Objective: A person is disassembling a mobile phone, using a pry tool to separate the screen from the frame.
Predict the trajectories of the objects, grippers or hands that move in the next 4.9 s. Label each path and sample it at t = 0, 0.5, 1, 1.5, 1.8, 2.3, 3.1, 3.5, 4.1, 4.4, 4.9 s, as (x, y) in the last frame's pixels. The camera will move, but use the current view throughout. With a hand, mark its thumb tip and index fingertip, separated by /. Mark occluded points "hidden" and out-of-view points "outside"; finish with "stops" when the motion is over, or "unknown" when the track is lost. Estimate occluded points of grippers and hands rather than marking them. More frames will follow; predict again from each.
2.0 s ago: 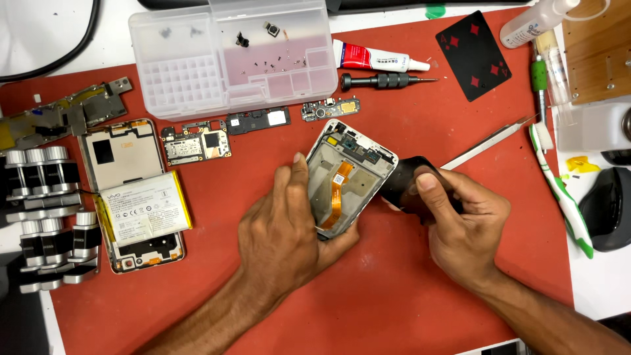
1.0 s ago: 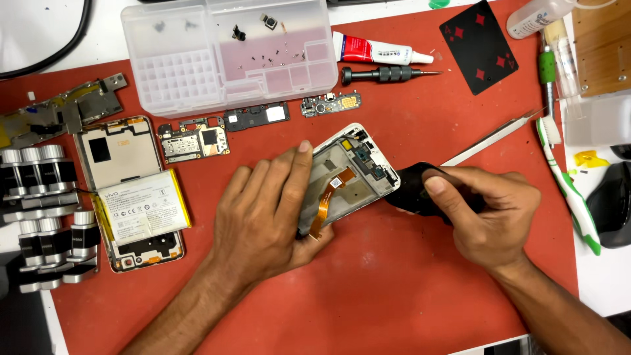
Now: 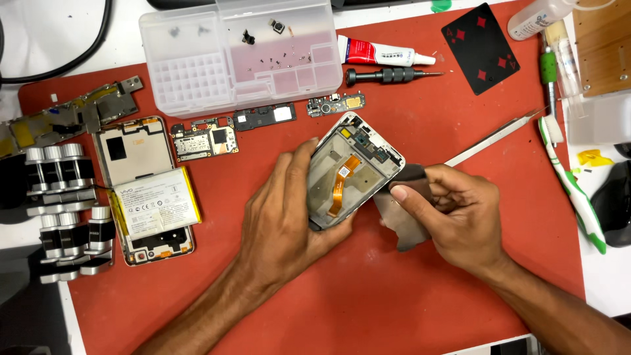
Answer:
white smartphone screen and frame assembly: (349, 174) (355, 179) (347, 263) (365, 217) (381, 174) (370, 165) (357, 174) (344, 178) (338, 184) (337, 188) (333, 196)
thin flat metal pry tool: (404, 209) (392, 227) (382, 248) (414, 259) (404, 225) (394, 215) (419, 204) (411, 207) (413, 209) (412, 213) (410, 217)
left hand: (349, 203)/(312, 141) (374, 226)/(319, 130) (340, 238)/(299, 223) (342, 275)/(344, 247) (383, 282)/(319, 134) (351, 211)/(329, 128) (365, 209)/(318, 143) (338, 205)/(322, 144) (332, 214)/(320, 149) (329, 219)/(325, 150) (328, 230)/(329, 156)
right hand: (398, 188)/(401, 180) (378, 213)/(382, 213) (418, 240)/(356, 217) (400, 237)/(387, 203) (397, 198)/(422, 195) (382, 199)/(379, 202) (422, 185)/(412, 201) (408, 193)/(410, 218) (406, 193)/(411, 219) (405, 196)/(418, 226) (401, 195)/(417, 224)

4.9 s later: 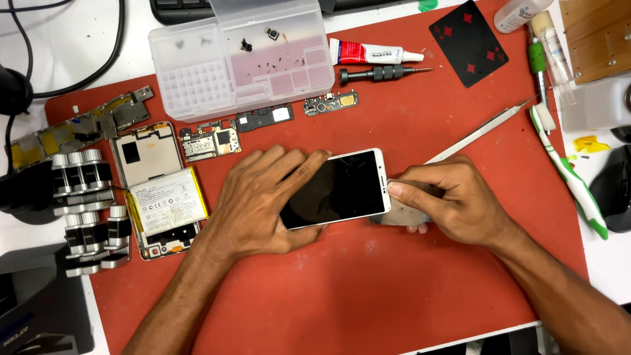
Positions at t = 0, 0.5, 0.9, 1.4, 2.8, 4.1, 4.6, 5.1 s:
white smartphone screen and frame assembly: (328, 190) (326, 191) (318, 189) (308, 193) (311, 204) (312, 207) (312, 208) (307, 195)
thin flat metal pry tool: (402, 207) (403, 207) (401, 208) (397, 207) (401, 213) (400, 219) (400, 222) (393, 206)
left hand: (325, 222)/(324, 153) (325, 227)/(325, 159) (374, 241)/(341, 143) (369, 224)/(339, 153) (370, 236)/(345, 168) (367, 240)/(349, 169) (365, 242)/(350, 170) (371, 218)/(343, 161)
right hand: (392, 187)/(409, 214) (388, 185)/(394, 209) (389, 187)/(398, 205) (384, 187)/(381, 201) (388, 191)/(391, 205) (385, 198)/(384, 209) (383, 207)/(390, 222) (384, 184)/(380, 201)

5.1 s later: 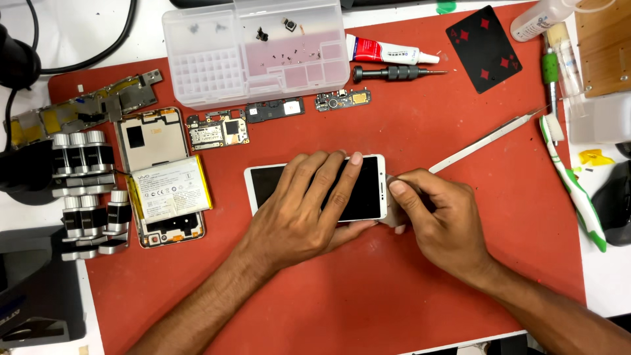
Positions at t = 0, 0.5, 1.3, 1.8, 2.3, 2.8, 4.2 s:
white smartphone screen and frame assembly: (317, 190) (318, 194) (324, 203) (325, 211) (324, 216) (325, 218) (329, 140)
thin flat metal pry tool: (401, 206) (408, 204) (413, 207) (410, 221) (409, 231) (409, 233) (363, 227)
left hand: (380, 217)/(357, 158) (381, 211)/(353, 154) (375, 224)/(360, 172) (363, 237)/(364, 190) (358, 244)/(364, 199) (357, 253)/(366, 208) (354, 126)/(286, 45)
right hand: (394, 184)/(388, 201) (400, 182)/(393, 191) (407, 183)/(404, 191) (395, 197)/(394, 203) (397, 225)/(398, 227) (395, 221)/(395, 225) (370, 214)/(372, 230)

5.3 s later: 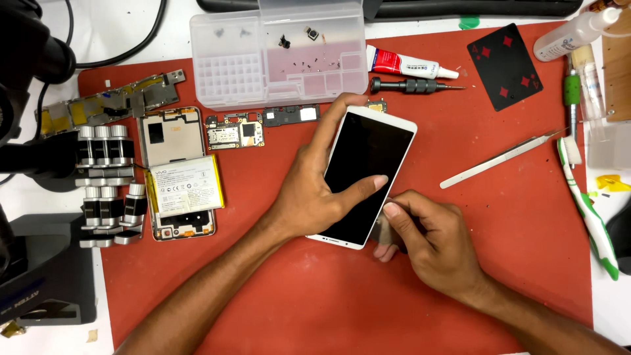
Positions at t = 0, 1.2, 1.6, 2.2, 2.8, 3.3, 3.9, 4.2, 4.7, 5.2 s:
white smartphone screen and frame assembly: (362, 177) (368, 184) (366, 184) (367, 192) (366, 195) (369, 197) (367, 196) (369, 199) stops
thin flat metal pry tool: (392, 227) (406, 204) (407, 204) (413, 200) (413, 202) (414, 201) (414, 202) (416, 203) stops
left hand: (382, 174)/(362, 100) (389, 187)/(378, 114) (388, 186)/(378, 113) (395, 183)/(388, 118) (394, 199)/(393, 133) (397, 202)/(397, 135) (395, 201)/(393, 136) (396, 204)/(400, 140) (396, 207)/(401, 145) (404, 213)/(396, 121)
right hand: (390, 206)/(383, 228) (418, 187)/(403, 198) (421, 182)/(403, 194) (413, 186)/(407, 181) (412, 179)/(405, 185) (414, 177)/(406, 189) (415, 178)/(407, 190) (413, 177)/(406, 191) (415, 178)/(407, 189) (421, 180)/(413, 186)

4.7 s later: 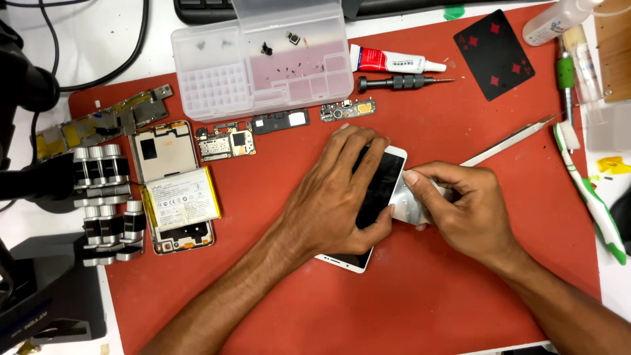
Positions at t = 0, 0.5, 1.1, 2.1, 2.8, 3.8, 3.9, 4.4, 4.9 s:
white smartphone screen and frame assembly: (361, 205) (360, 205) (356, 207) (351, 208) (352, 209) (349, 214) (352, 209) (358, 217) (365, 212)
thin flat metal pry tool: (412, 201) (416, 204) (414, 203) (410, 199) (415, 197) (415, 200) (414, 199) (450, 217) (456, 218)
left hand: (388, 207)/(388, 145) (395, 214)/(379, 122) (386, 219)/(383, 144) (382, 220)/(379, 151) (380, 219)/(378, 150) (369, 288)/(389, 150) (349, 302)/(388, 161) (354, 300)/(387, 175) (377, 295)/(387, 165)
right hand: (407, 176)/(400, 188) (413, 178)/(405, 185) (415, 177)/(407, 187) (419, 172)/(411, 185) (420, 170)/(413, 182) (410, 169)/(406, 166) (411, 168)/(406, 165) (440, 182)/(438, 174) (398, 244)/(398, 237)

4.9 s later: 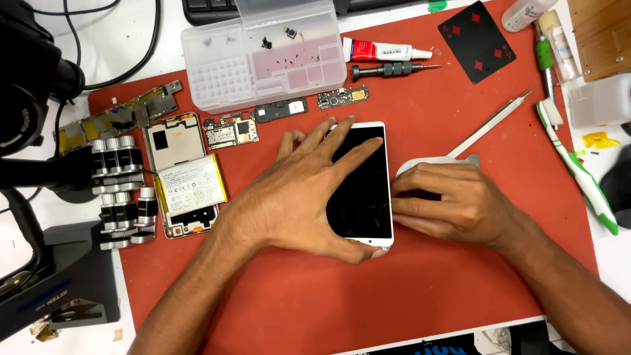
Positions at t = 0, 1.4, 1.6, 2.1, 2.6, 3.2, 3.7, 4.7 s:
white smartphone screen and frame assembly: (359, 185) (356, 163) (356, 162) (363, 166) (362, 167) (364, 164) (364, 181) (364, 196)
left hand: (373, 262)/(378, 142) (340, 109)/(342, 101) (338, 108)/(342, 99) (345, 118)/(348, 112) (347, 121)/(328, 141) (356, 130)/(354, 128) (370, 147)/(373, 112) (376, 154)/(373, 154)
right hand: (390, 213)/(390, 207) (386, 204)/(398, 202) (387, 204)/(394, 202) (398, 157)/(421, 140) (377, 125)/(386, 117) (390, 112)/(384, 128) (381, 147)/(423, 40) (415, 91)/(407, 100)

